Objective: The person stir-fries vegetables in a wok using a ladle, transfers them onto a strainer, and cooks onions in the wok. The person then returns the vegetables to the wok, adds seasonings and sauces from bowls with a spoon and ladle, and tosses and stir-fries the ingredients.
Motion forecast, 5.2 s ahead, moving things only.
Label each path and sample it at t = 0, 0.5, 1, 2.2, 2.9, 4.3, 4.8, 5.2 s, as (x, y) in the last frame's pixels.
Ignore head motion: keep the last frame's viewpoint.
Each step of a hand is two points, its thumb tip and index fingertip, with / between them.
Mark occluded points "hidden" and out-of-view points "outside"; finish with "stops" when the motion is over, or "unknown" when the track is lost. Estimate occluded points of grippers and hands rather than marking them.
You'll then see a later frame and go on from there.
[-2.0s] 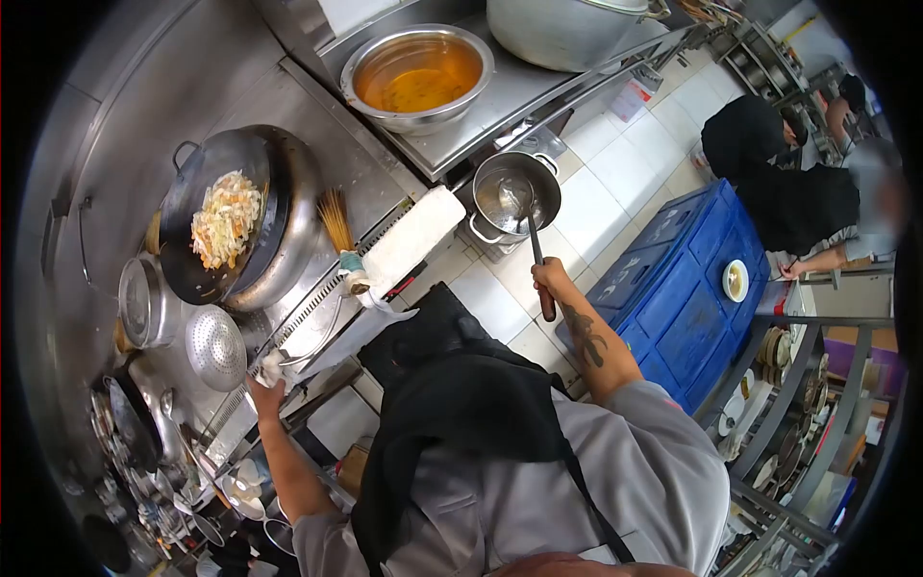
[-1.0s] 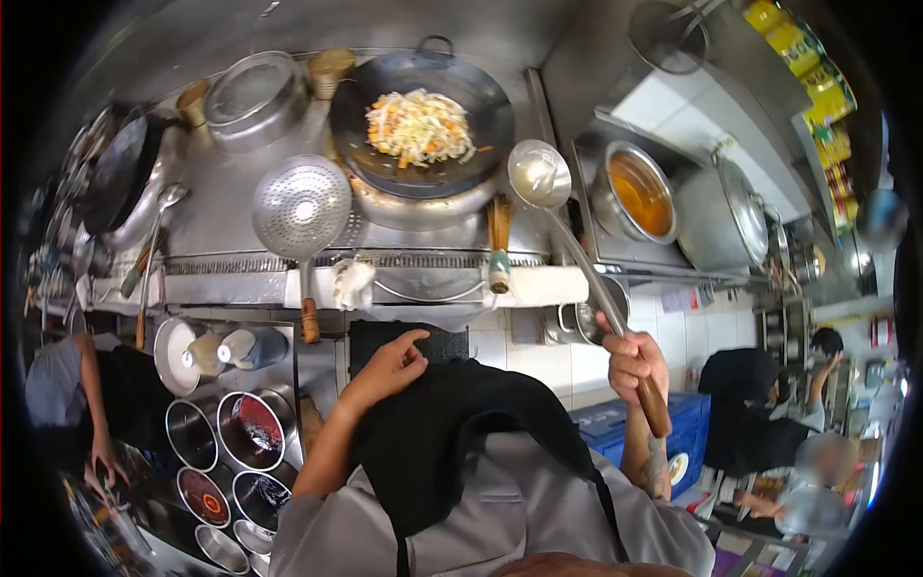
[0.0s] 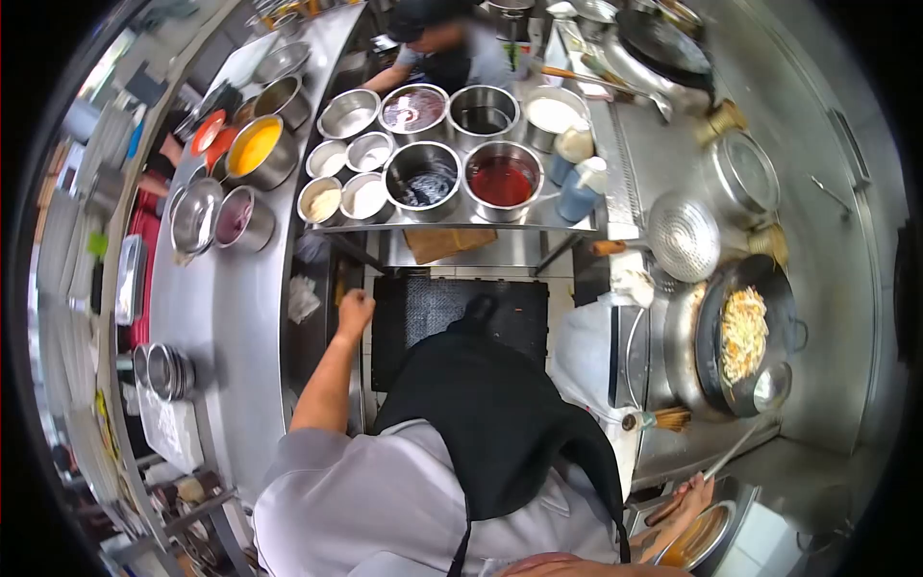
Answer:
long steel ladle with wooden handle: (736, 447) (761, 426) (737, 401) (768, 292) (708, 184) (364, 152) (392, 133) (382, 139)
small metal spoon: hidden hidden (357, 152) (307, 155) (306, 150) (274, 142) (287, 186) (294, 189)
left hand: (368, 297)/(365, 294) (377, 180)/(379, 161) (375, 173)/(383, 162) (301, 155)/(302, 155) (300, 152)/(301, 153) (269, 144)/(270, 145) (283, 188)/(284, 188) (295, 189)/(295, 187)
right hand: (698, 475)/(706, 468) (706, 444)/(715, 438) (666, 415)/(675, 414) (695, 334)/(708, 329) (632, 272)/(652, 261) (388, 199)/(386, 198) (417, 200)/(414, 193) (409, 208)/(407, 202)

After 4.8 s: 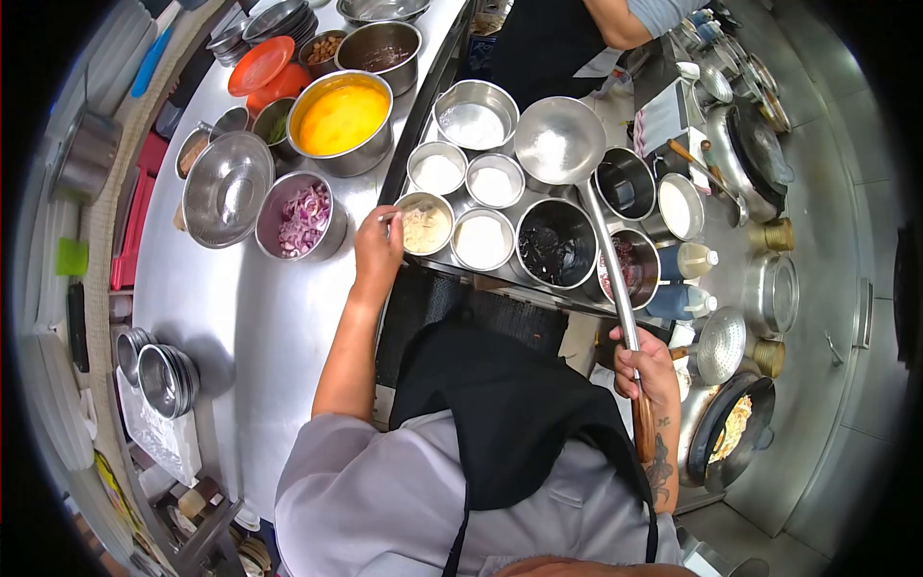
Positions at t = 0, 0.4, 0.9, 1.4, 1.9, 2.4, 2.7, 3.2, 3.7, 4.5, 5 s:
long steel ladle with wooden handle: (601, 238) (591, 241) (593, 240) (598, 244) (588, 244) (559, 274) (566, 282) (622, 288) (624, 291) (625, 309) (613, 322)
small metal spoon: (404, 213) (408, 217) (409, 217) (416, 231) (404, 233) (382, 225) (398, 233) (480, 241) (481, 246) (444, 235) (464, 249)
left hand: (397, 214)/(397, 214) (410, 217)/(409, 214) (410, 219)/(408, 214) (410, 234)/(411, 229) (400, 233)/(399, 232) (363, 224)/(367, 224) (395, 232)/(397, 228) (479, 244)/(478, 241) (476, 246)/(475, 243) (424, 229)/(428, 228) (453, 249)/(447, 242)
right hand: (622, 354)/(614, 334) (616, 363)/(607, 345) (618, 369)/(611, 350) (622, 377)/(614, 357) (618, 379)/(609, 359) (599, 386)/(588, 370) (604, 387)/(593, 370) (634, 395)/(626, 377) (636, 401)/(628, 384) (638, 414)/(628, 396) (622, 417)/(616, 403)

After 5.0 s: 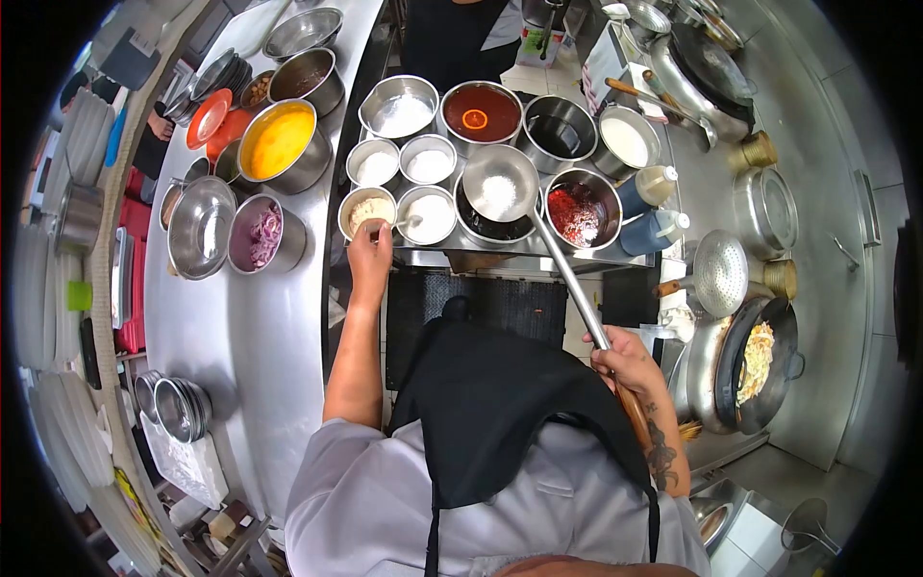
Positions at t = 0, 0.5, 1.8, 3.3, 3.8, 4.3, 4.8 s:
long steel ladle with wooden handle: (557, 255) (561, 259) (548, 256) (551, 272) (617, 300) (811, 439) (777, 411)
left hand: (386, 226)/(383, 222) (423, 274)/(424, 272) (459, 277)/(456, 262) (486, 268)/(467, 237) (506, 314)/(497, 284) (633, 363)/(641, 338) (679, 338)/(702, 320)
right hand: (594, 356)/(585, 342) (583, 340)/(577, 327) (561, 344)/(560, 333) (571, 348)/(562, 337) (642, 376)/(625, 368) (760, 482)/(769, 466) (743, 442)/(748, 442)

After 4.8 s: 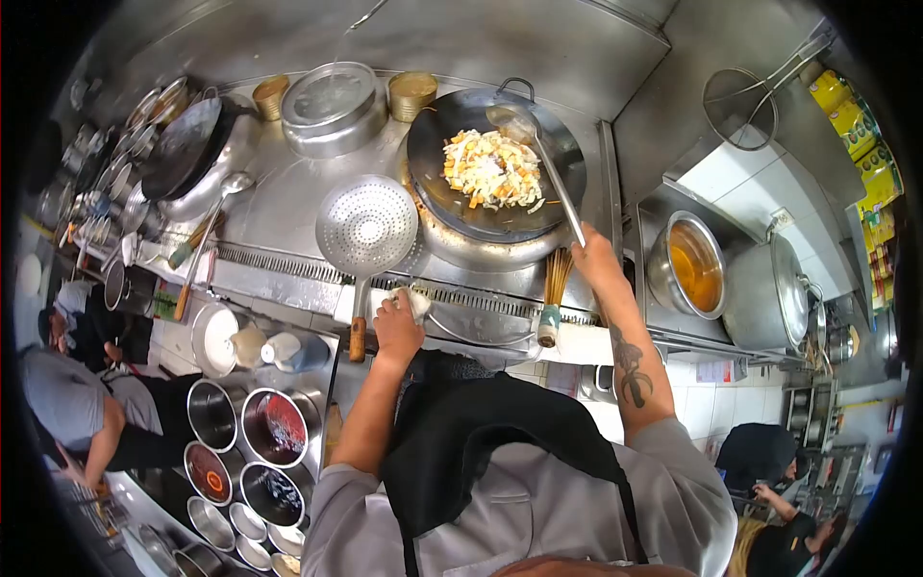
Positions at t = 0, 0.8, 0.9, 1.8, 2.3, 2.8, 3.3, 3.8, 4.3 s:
long steel ladle with wooden handle: (551, 173) (551, 196) (552, 188) (553, 199) (552, 171) (539, 188) (565, 208) (576, 185) (540, 187)
black wok: (496, 164) (494, 163) (495, 163) (496, 166) (495, 166) (497, 175) (498, 185) (495, 164) (496, 166)
crumpled white cloth: (411, 303) (478, 243) (478, 238) (476, 234) (479, 235) (487, 246) (480, 283) (476, 232) (481, 236)
chopped mixed vegetables: (492, 169) (483, 173) (481, 172) (485, 169) (483, 172) (497, 194) (513, 144) (493, 173) (491, 171)
left hand: (415, 326)/(399, 291) (462, 213)/(488, 226) (465, 206)/(487, 217) (490, 226)/(490, 227) (495, 223)/(492, 226) (502, 229)/(505, 230) (493, 271)/(499, 276) (493, 226)/(491, 226) (495, 225)/(494, 226)
right hand: (577, 243)/(581, 229) (562, 247)/(559, 245) (567, 238)/(565, 236) (564, 243)/(566, 247) (553, 209)/(555, 208) (601, 259)/(596, 229) (617, 275)/(613, 248) (635, 251)/(630, 227) (580, 240)/(577, 227)

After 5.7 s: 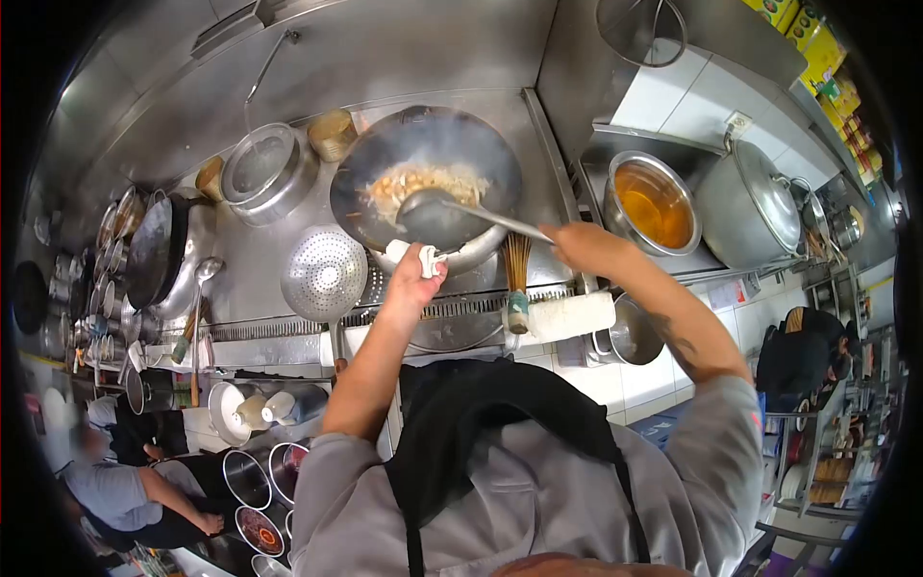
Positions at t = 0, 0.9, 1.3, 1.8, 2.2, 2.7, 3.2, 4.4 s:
long steel ladle with wooden handle: (483, 215) (464, 154) (458, 202) (487, 217) (505, 180) (451, 179) (447, 202) (482, 184)
black wok: (425, 185) (419, 175) (420, 177) (424, 189) (423, 185) (420, 180) (419, 178) (430, 210)
crumpled white cloth: (415, 257) (412, 246) (416, 248) (424, 261) (415, 257) (419, 246) (422, 247) (439, 314)
chopped mixed vegetables: (424, 190) (423, 180) (435, 184) (431, 193) (417, 167) (413, 184) (411, 186) (426, 174)
left hand: (419, 241)/(427, 245) (420, 230)/(419, 235) (424, 238)/(425, 238) (427, 246)/(436, 247) (424, 246)/(427, 247) (429, 236)/(428, 236) (430, 234)/(431, 234) (445, 298)/(452, 303)
right hand: (560, 254)/(545, 230) (489, 196)/(493, 185) (536, 236)/(521, 214) (568, 253)/(555, 230) (581, 229)/(572, 199) (496, 222)/(498, 217) (530, 239)/(514, 215) (550, 223)/(535, 201)

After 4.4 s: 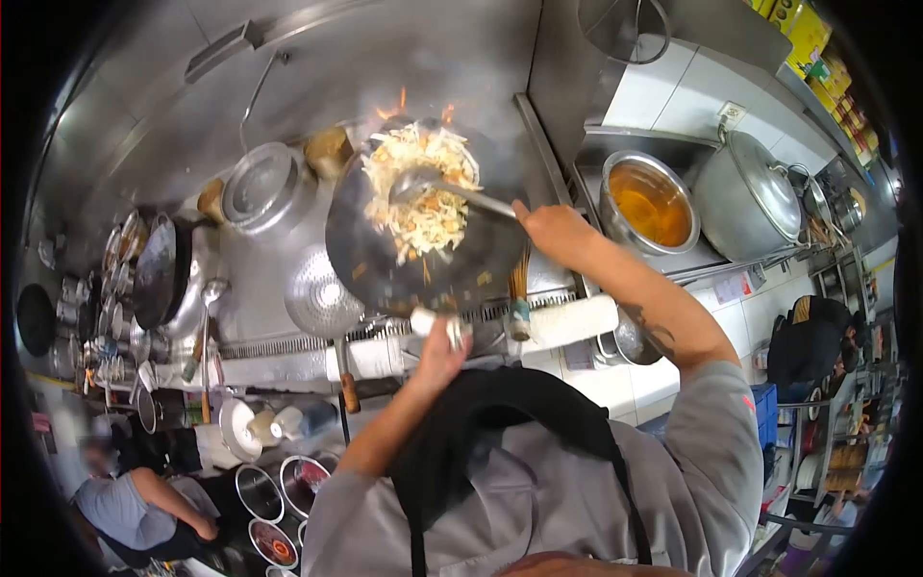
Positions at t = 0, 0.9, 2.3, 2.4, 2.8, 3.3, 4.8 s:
long steel ladle with wooden handle: (473, 196) (475, 201) (294, 387) (275, 447) (280, 498) (272, 506) (477, 186)
black wok: (427, 224) (426, 224) (411, 195) (411, 195) (411, 195) (411, 195) (416, 190)
crumpled white cloth: (440, 326) (439, 330) (402, 446) (387, 477) (355, 550) (331, 557) (408, 290)
chopped mixed vegetables: (421, 188) (413, 155) (417, 196) stops
left hand: (445, 309)/(451, 314) (444, 312)/(448, 313) (421, 450)/(395, 441) (406, 477)/(379, 467) (369, 551)/(346, 535) (343, 558)/(323, 544) (384, 274)/(414, 274)
right hand: (542, 231)/(527, 210) (551, 239)/(531, 209) (405, 419)/(380, 400) (356, 464)/(338, 447) (315, 498)/(302, 492) (309, 507)/(302, 505) (498, 231)/(490, 221)

